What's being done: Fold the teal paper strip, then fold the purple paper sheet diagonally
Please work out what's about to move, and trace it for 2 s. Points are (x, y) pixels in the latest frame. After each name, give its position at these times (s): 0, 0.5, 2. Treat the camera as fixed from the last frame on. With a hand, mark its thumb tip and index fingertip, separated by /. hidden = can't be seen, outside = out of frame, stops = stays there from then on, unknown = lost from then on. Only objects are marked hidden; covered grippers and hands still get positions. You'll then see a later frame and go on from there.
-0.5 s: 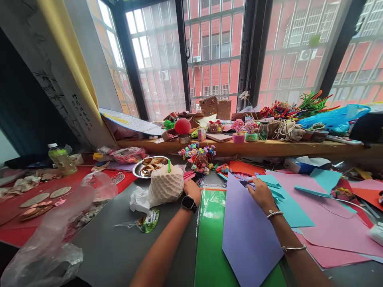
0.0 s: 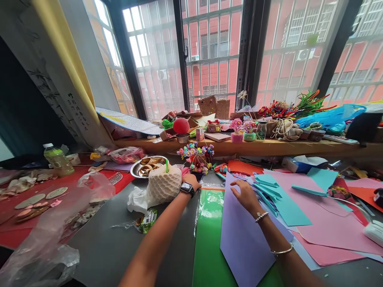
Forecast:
black smartphone: hidden (206, 187) (218, 186)
right hand: (232, 188)/(230, 186) (215, 179)/(205, 181) (226, 185)/(215, 182)

